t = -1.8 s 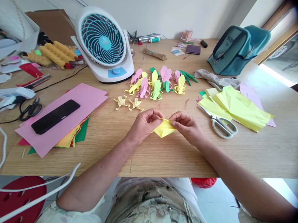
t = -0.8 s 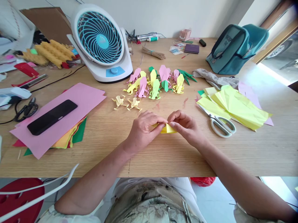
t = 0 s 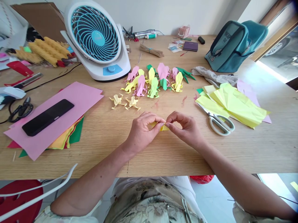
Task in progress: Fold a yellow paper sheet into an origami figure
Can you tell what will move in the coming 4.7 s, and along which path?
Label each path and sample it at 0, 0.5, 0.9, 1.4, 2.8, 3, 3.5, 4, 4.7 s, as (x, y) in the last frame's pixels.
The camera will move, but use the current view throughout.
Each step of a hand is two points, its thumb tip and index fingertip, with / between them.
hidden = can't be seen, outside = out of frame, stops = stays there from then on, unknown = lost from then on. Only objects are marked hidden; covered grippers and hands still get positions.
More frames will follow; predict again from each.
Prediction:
yellow partly folded origami paper: (163, 126) (163, 128) (164, 132) (161, 138) (159, 142) stops
left hand: (163, 122)/(165, 124) (162, 121)/(162, 123) (163, 123)/(164, 125) (161, 128)/(162, 130) (153, 139)/(159, 136) (153, 142)/(159, 136) (155, 144)/(159, 133) stops
right hand: (165, 124)/(167, 126) (170, 118)/(169, 124) (164, 129)/(166, 130) (163, 131)/(165, 134) (167, 149)/(161, 140) (167, 149)/(161, 140) (171, 155)/(162, 147) (173, 154)/(162, 146) (170, 154)/(161, 143)

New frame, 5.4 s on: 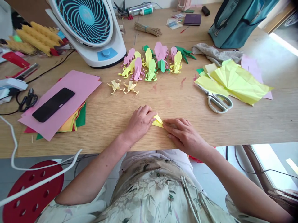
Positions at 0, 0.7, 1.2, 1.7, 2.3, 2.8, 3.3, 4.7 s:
yellow partly folded origami paper: (157, 121) (162, 126) (159, 92) (157, 95) (159, 96) (161, 92) (161, 92) (159, 96)
left hand: (156, 118)/(157, 115) (161, 118)/(162, 113) (161, 95)/(157, 90) (162, 100)/(158, 100) (165, 104)/(160, 104) (163, 109)/(159, 111) (166, 108)/(161, 110) (160, 98)/(154, 103)
right hand: (170, 135)/(160, 127) (170, 124)/(167, 121) (163, 92)/(167, 98) (159, 96)/(165, 101) (161, 94)/(166, 99) (162, 93)/(167, 97) (159, 98)/(166, 102) (161, 96)/(163, 95)

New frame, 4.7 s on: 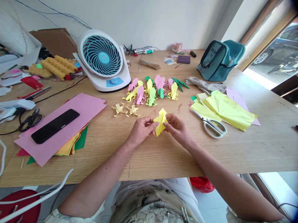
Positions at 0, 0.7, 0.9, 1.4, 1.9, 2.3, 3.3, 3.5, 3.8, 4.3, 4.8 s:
yellow partly folded origami paper: (161, 122) (160, 131) (160, 130) (164, 135) (165, 136) (168, 140) (174, 148) (175, 147) (175, 145) (172, 152) (172, 152)
left hand: (161, 123)/(155, 128) (157, 125)/(164, 121) (157, 125)/(160, 125) (160, 130)/(162, 128) (167, 133)/(164, 131) (164, 132)/(164, 130) (172, 149)/(175, 149) (190, 167)/(174, 153) (180, 166)/(174, 156) (163, 164)/(171, 157) (169, 159)/(169, 159)
right hand: (163, 123)/(163, 121) (163, 123)/(163, 121) (166, 121)/(162, 122) (168, 136)/(164, 127) (173, 138)/(169, 136) (177, 142)/(170, 137) (181, 164)/(178, 154) (190, 167)/(182, 160) (193, 169)/(183, 161) (181, 156)/(175, 155) (186, 158)/(184, 160)

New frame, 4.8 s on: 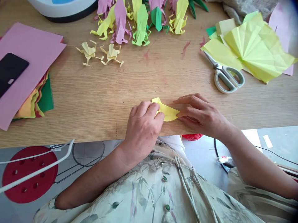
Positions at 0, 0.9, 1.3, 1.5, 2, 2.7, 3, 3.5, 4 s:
yellow partly folded origami paper: (165, 111) (159, 107) (156, 112) (155, 110) (151, 111) (151, 110) (153, 108) (152, 109) (155, 108)
left hand: (161, 118)/(161, 119) (158, 122)/(160, 119) (150, 121)/(156, 120) (152, 129)/(157, 127) (147, 131)/(155, 132) (147, 131)/(154, 132) (147, 130)/(151, 130) (146, 128)/(151, 129) (147, 131)/(151, 131)
right hand: (181, 117)/(179, 119) (166, 117)/(165, 118) (161, 112)/(164, 113) (155, 111)/(165, 110) (140, 102)/(155, 103) (140, 103)/(150, 100) (162, 107)/(154, 99) (161, 113)/(161, 112) (173, 109)/(166, 111)

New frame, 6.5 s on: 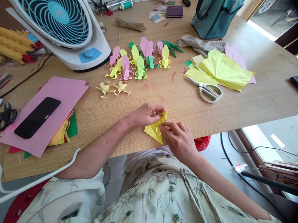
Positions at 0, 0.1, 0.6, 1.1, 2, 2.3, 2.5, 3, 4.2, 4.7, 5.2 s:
yellow partly folded origami paper: (156, 129) (156, 129) (155, 125) (155, 128) (153, 129) (153, 129) (154, 129) (152, 129) (155, 133) (165, 126) (164, 127)
left hand: (161, 117)/(166, 118) (163, 116)/(167, 118) (157, 117)/(160, 117) (157, 118)/(159, 120) (156, 117)/(158, 119) (156, 115)/(158, 116) (156, 114)/(159, 116) (154, 113)/(157, 116) (161, 121)/(156, 117) (165, 129)/(170, 122) (166, 127)/(167, 129)
right hand: (166, 134)/(159, 129) (166, 134)/(159, 129) (162, 131)/(160, 126) (162, 132)/(159, 128) (162, 132)/(157, 128) (162, 132)/(158, 130) (162, 132)/(157, 129) (162, 132)/(155, 122) (166, 132)/(160, 126) (176, 123)/(170, 122) (176, 124)/(177, 125)

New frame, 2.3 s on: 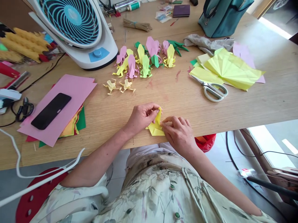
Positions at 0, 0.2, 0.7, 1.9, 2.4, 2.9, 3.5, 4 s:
yellow partly folded origami paper: (156, 125) (156, 125) (155, 126) (158, 129) (167, 123) (167, 124) (160, 122) (160, 123)
left hand: (159, 112)/(162, 113) (160, 111)/(162, 113) (157, 109)/(160, 112) (164, 118)/(159, 113) (168, 126)/(173, 119) (169, 124)/(170, 125) (166, 120)/(167, 121) (164, 119)/(165, 121)
right hand: (164, 129)/(160, 127) (164, 129)/(160, 126) (164, 129)/(158, 119) (168, 129)/(162, 123) (179, 120)/(173, 119) (179, 121)/(179, 122) (170, 118)/(169, 111) (167, 115)/(169, 111)

